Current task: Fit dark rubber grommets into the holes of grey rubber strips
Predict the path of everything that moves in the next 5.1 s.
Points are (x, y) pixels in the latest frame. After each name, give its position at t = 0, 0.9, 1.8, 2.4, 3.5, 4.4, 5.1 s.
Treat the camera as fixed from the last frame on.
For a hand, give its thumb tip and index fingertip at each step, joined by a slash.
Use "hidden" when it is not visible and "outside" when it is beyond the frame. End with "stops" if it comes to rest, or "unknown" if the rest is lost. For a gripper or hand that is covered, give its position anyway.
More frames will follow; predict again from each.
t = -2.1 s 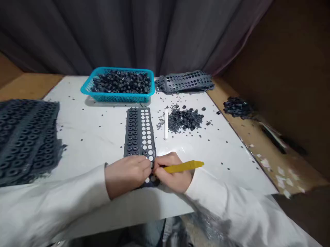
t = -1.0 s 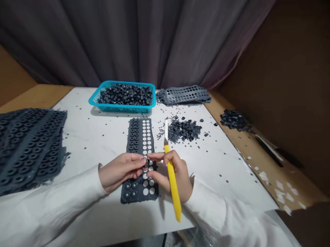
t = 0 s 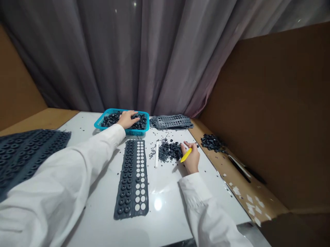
yellow craft knife: (187, 154) (158, 205) (156, 204) (157, 198) (185, 157) (174, 172) (160, 199)
left hand: (141, 118)/(140, 116) (126, 210)/(130, 208) (130, 201)/(129, 206) (119, 194)/(128, 185) (124, 194)/(128, 191) (127, 203)/(133, 200) (127, 203)/(133, 200)
right hand: (183, 144)/(188, 147) (138, 196)/(144, 210) (138, 200)/(142, 214) (137, 191)/(141, 203) (172, 150)/(184, 151) (163, 160)/(160, 159) (145, 199)/(141, 201)

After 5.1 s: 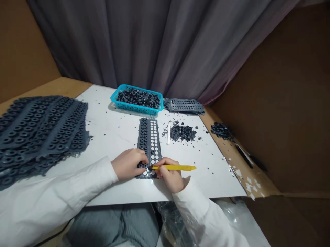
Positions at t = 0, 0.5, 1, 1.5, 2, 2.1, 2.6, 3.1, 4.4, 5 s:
yellow craft knife: (173, 167) (171, 169) (171, 171) (179, 146) (169, 147) (168, 148) (167, 149) (168, 151) (174, 152) (171, 151)
black rubber grommet: (146, 166) (146, 160) (146, 153) (144, 148) (144, 142) (144, 142) (142, 147) (141, 153) (140, 154) hidden
left hand: (144, 168)/(148, 166) (147, 167)/(145, 169) (145, 153)/(144, 157) (145, 152)/(144, 149) (142, 155)/(143, 145) (141, 155)/(143, 143) (142, 156)/(143, 147) (142, 156)/(140, 158) (141, 155)/(139, 157) (133, 145)/(135, 145)
right hand: (160, 166)/(157, 167) (159, 167)/(155, 170) (159, 167)/(156, 173) (166, 141)/(159, 135) (151, 148)/(151, 147) (150, 151)/(150, 149) (149, 153)/(150, 153) (149, 154)/(150, 153) (154, 148)/(154, 147) (154, 156)/(159, 155)

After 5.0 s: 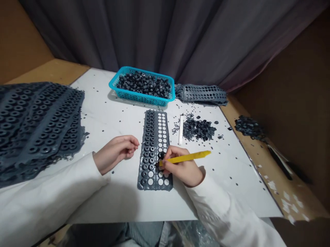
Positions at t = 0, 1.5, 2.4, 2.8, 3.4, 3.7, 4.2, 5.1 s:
yellow craft knife: (185, 158) (186, 161) (184, 164) (187, 160) (184, 159) (184, 160) (187, 145) (183, 146)
left hand: (136, 148)/(138, 147) (148, 147)/(148, 147) (152, 159)/(150, 164) (141, 135)/(142, 136) (152, 156)/(154, 157) (154, 153)/(153, 158) (149, 142)/(151, 139) (146, 125)/(144, 128)
right hand: (162, 163)/(169, 162) (165, 163)/(169, 163) (164, 164)/(168, 165) (164, 160)/(169, 161) (163, 157)/(167, 159) (164, 158)/(167, 160) (165, 147)/(169, 148) (163, 147)/(167, 147)

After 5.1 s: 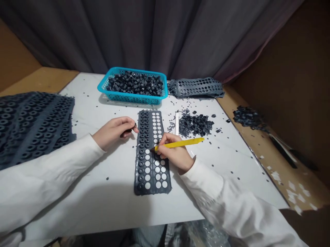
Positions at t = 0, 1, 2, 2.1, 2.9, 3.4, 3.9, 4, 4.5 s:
yellow craft knife: (178, 144) (174, 149) (206, 134) (192, 134) (177, 144) (176, 145) (174, 142) (174, 142) (178, 131)
black rubber grommet: (135, 126) (152, 134) hidden hidden hidden hidden hidden hidden hidden
black rubber grommet: hidden hidden hidden hidden hidden (148, 145) (145, 137) (145, 136) (142, 128)
left hand: (137, 126)/(136, 130) (152, 126)/(152, 134) (129, 83)/(129, 72) (126, 84)/(126, 74) (137, 113)/(138, 112) (144, 146)/(149, 146) (148, 145)/(147, 149) (149, 141)/(147, 144) (141, 128)/(144, 127)
right hand: (157, 147)/(162, 147) (157, 140)/(172, 140) (193, 118)/(185, 115) (181, 124)/(170, 120) (159, 142)/(162, 141) (159, 146)/(163, 146) (158, 146)/(163, 145) (158, 146)/(163, 145) (160, 131)/(164, 131)

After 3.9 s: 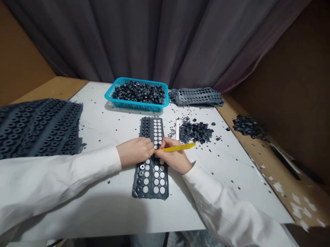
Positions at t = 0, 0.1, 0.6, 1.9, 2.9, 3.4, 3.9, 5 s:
yellow craft knife: (174, 148) (174, 148) (178, 137) (175, 145) (176, 142) (180, 144) (171, 152) (210, 122)
black rubber grommet: (147, 143) (146, 141) (144, 134) hidden hidden hidden hidden hidden
black rubber grommet: hidden hidden hidden (147, 142) (138, 120) (147, 136) (153, 137) hidden
left hand: (149, 150)/(148, 154) (150, 146)/(149, 150) (143, 134)/(146, 133) (144, 140)/(147, 139) (140, 120)/(140, 124) (147, 134)/(147, 138) (154, 135)/(153, 141) (146, 144)/(148, 142)
right hand: (159, 152)/(163, 151) (158, 152)/(163, 151) (161, 137)/(165, 138) (156, 147)/(161, 147) (157, 144)/(162, 144) (163, 134)/(161, 132) (156, 142)/(170, 142) (196, 114)/(187, 114)

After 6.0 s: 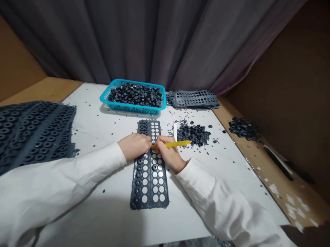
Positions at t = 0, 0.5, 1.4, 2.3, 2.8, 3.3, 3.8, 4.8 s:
yellow craft knife: (171, 144) (175, 143) (169, 149) (237, 112) (171, 135) (171, 138) (171, 137) (170, 143)
black rubber grommet: (142, 135) (137, 126) (150, 137) hidden hidden hidden hidden hidden
black rubber grommet: hidden hidden hidden hidden (145, 139) (146, 136) (146, 133) (150, 133)
left hand: (148, 147)/(147, 152) (139, 124)/(138, 127) (151, 132)/(152, 141) (122, 83)/(122, 79) (145, 143)/(147, 141) (148, 142)/(147, 144) (147, 133)/(146, 136) (152, 129)/(155, 132)
right hand: (157, 143)/(156, 151) (160, 140)/(156, 144) (149, 142)/(163, 141) (227, 102)/(214, 104) (156, 138)/(159, 138) (155, 140)/(160, 141) (155, 140)/(160, 141) (152, 137)/(167, 136)

